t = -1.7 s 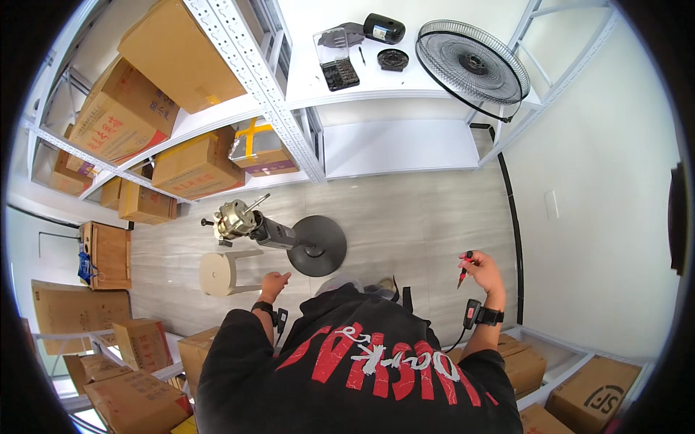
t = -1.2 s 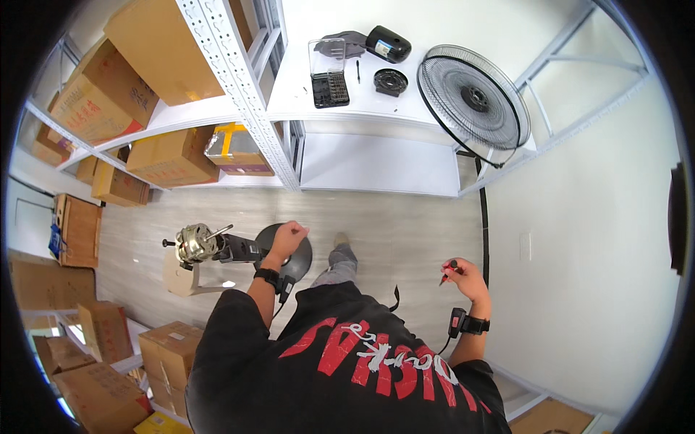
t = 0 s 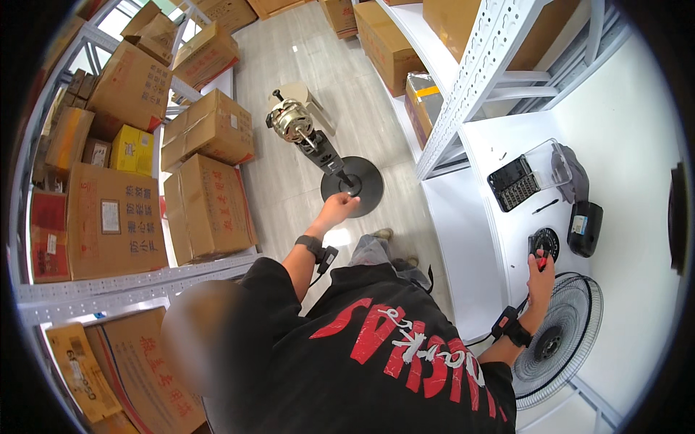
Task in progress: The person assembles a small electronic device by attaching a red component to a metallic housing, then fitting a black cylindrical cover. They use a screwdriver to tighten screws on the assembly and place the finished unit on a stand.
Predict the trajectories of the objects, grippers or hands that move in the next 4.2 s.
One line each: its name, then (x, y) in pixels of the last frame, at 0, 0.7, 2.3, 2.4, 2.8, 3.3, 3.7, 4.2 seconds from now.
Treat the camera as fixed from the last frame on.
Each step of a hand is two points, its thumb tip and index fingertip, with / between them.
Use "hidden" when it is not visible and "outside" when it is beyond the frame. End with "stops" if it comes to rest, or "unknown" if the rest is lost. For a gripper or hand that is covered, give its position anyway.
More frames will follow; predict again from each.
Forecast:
red and black screwdriver: (541, 260) (554, 242) (444, 216) (441, 217) (434, 235) (348, 266) (301, 271) (291, 268)
left hand: (357, 198)/(352, 208) (331, 200)/(332, 212) (263, 151)/(266, 159) (263, 150)/(265, 159) (283, 124)/(285, 130) (301, 105)/(307, 106) (288, 110)/(299, 104) (291, 122)/(304, 110)
right hand: (532, 258)/(537, 255) (544, 235)/(543, 242) (448, 195)/(444, 186) (446, 195)/(442, 185) (444, 214)/(432, 210) (367, 247)/(370, 244) (319, 250)/(323, 257) (310, 248)/(315, 251)

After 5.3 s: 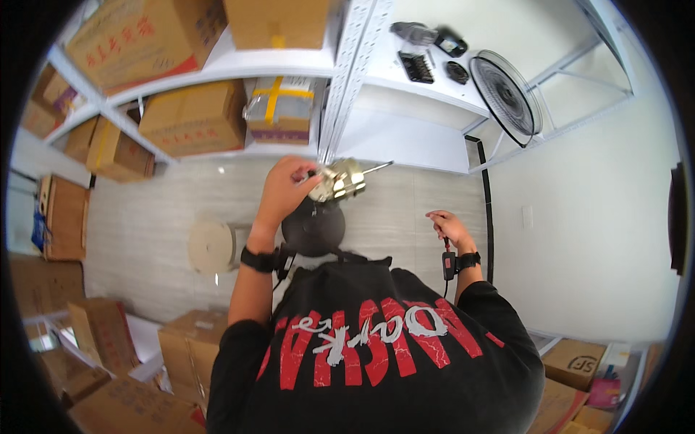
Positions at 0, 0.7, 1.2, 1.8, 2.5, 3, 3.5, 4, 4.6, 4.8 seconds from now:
red and black screwdriver: (444, 237) (467, 231) (463, 227) (465, 225) (467, 228) (492, 214) (514, 171) (508, 115) (507, 91) (515, 89)
left hand: (315, 177)/(311, 168) (297, 177)/(295, 167) (296, 174)/(293, 166) (304, 175)/(300, 169) (281, 185)/(278, 177) (295, 255)/(290, 255) (394, 184)/(384, 190) (450, 97)/(438, 89) (433, 79)/(426, 81) (441, 76)/(438, 76)
right hand: (432, 215)/(428, 217) (454, 209)/(449, 208) (454, 207)/(450, 208) (455, 205)/(451, 207) (457, 209)/(453, 208) (483, 203)/(481, 211) (507, 167)/(503, 166) (503, 114)/(498, 109) (502, 91)/(495, 86) (509, 88)/(502, 82)

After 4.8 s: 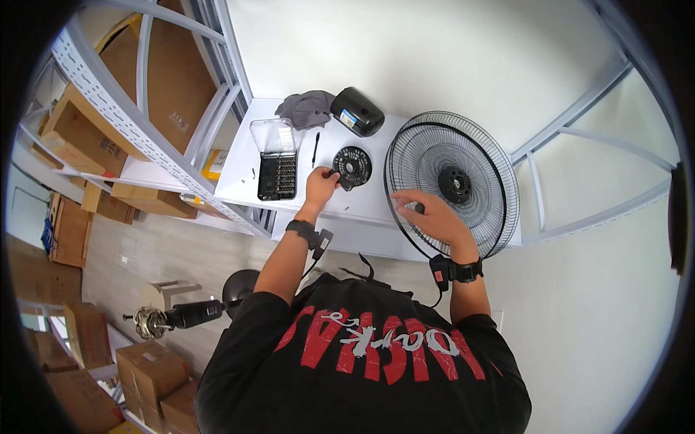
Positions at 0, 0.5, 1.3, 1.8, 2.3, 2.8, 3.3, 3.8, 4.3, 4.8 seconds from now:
red and black screwdriver: (419, 208) (380, 215) (208, 341) (160, 370) (149, 333) (150, 348) (181, 357) (194, 367) (202, 384) (256, 387)
round black vented plate: (352, 166) (311, 222) (187, 374) (142, 389) (138, 371) (129, 336) (125, 327) (126, 332) (144, 370) (216, 390)
left hand: (337, 174)/(335, 173) (290, 243)/(283, 228) (201, 380)/(190, 374) (156, 393)/(147, 384) (136, 369)/(132, 361) (128, 330)/(127, 322) (127, 327)/(128, 319) (125, 333)/(126, 324) (147, 376)/(139, 366) (210, 392)/(200, 383)
right hand: (403, 211)/(395, 197) (357, 222)/(348, 192) (204, 353)/(193, 341) (160, 379)/(149, 367) (151, 342)/(142, 332) (152, 348)/(150, 329) (174, 356)/(187, 342) (185, 359)/(193, 343) (193, 378)/(187, 363) (241, 389)/(239, 369)

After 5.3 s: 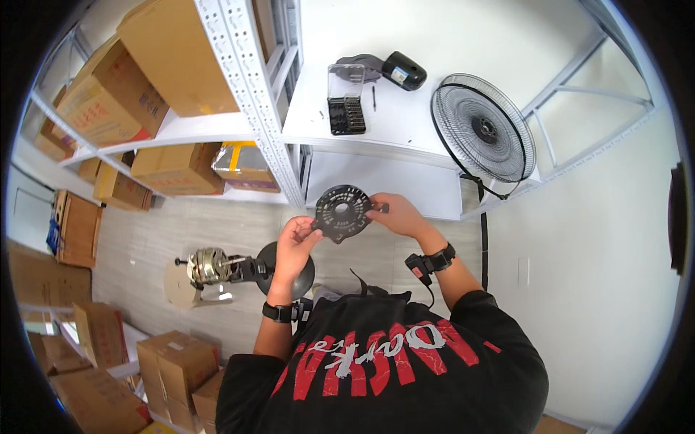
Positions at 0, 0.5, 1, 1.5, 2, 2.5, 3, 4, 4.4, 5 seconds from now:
red and black screwdriver: (381, 207) (424, 125) (414, 96) (404, 72) hidden hidden hidden hidden (263, 311) (169, 243)
round black vented plate: (343, 210) (399, 123) (398, 113) stops
black cylindrical motor cover: (404, 72) (404, 72) (404, 72) (403, 68) (397, 73) (403, 64) (399, 55) (301, 277) (269, 344) (156, 288)
left hand: (318, 233)/(313, 220) (306, 209)/(304, 203) (312, 202)/(309, 200) (309, 208)/(305, 205) (305, 223)/(300, 220) (310, 215)/(305, 213) (309, 212)/(298, 200) (218, 338)/(228, 297) (239, 374)/(223, 310) (173, 309)/(142, 304)
right hand: (369, 214)/(367, 205) (419, 129)/(415, 125) (413, 109)/(415, 115) (399, 74)/(399, 67) (405, 76)/(407, 60) (406, 68)/(410, 59) (421, 77)/(409, 34) (332, 270)/(268, 258) (280, 317)/(218, 335) (163, 269)/(150, 249)

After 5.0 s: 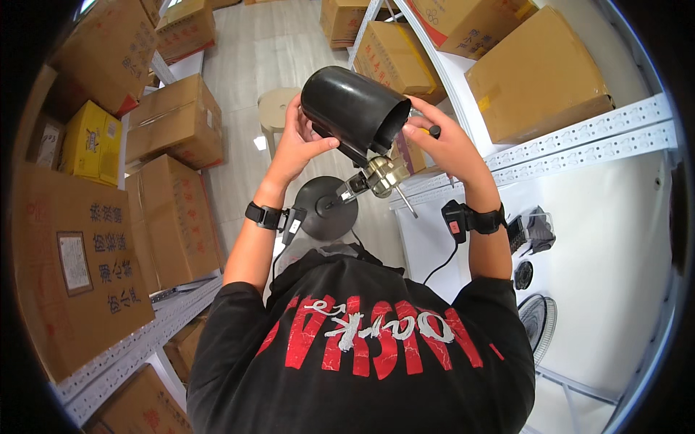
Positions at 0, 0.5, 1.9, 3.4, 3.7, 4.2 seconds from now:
red and black screwdriver: (434, 132) (387, 90) (463, 192) (434, 262) (432, 262) (428, 257)
black cylindrical motor cover: (354, 111) (349, 96) (375, 148) (366, 132) (364, 140) (355, 144)
left hand: (335, 138)/(314, 90) (324, 86)/(334, 77) (354, 146)/(362, 109) (362, 106)/(364, 97) (363, 115)/(367, 104) (349, 120)/(345, 111)
right hand: (406, 129)/(408, 103) (369, 91)/(374, 75) (441, 177)/(452, 170) (423, 255)/(422, 247) (420, 256)/(420, 248) (417, 251)/(416, 243)

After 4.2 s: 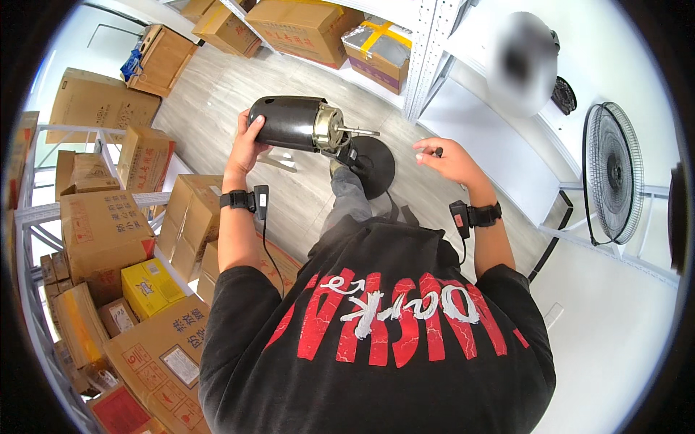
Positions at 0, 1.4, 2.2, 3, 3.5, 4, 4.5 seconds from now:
red and black screwdriver: (437, 153) (453, 158) (451, 159) (452, 162) (452, 163) (444, 156) (433, 198)
black cylindrical motor cover: (287, 123) (311, 89) (309, 96) (283, 124) (245, 110) (238, 124) (254, 106)
metal fan motor on pedestal stand: (327, 127) (327, 123) (326, 123) (323, 129) (314, 116) stops
left hand: (260, 115)/(259, 109) (295, 67)/(278, 65) (306, 70)/(273, 70) (255, 110)/(253, 110) (222, 102)/(215, 96) (208, 121)/(208, 116) (229, 97)/(236, 91)
right hand: (419, 157)/(415, 149) (433, 160)/(431, 153) (432, 163)/(430, 156) (433, 164)/(428, 156) (432, 166)/(429, 159) (427, 157)/(421, 151) (417, 170)/(421, 167)

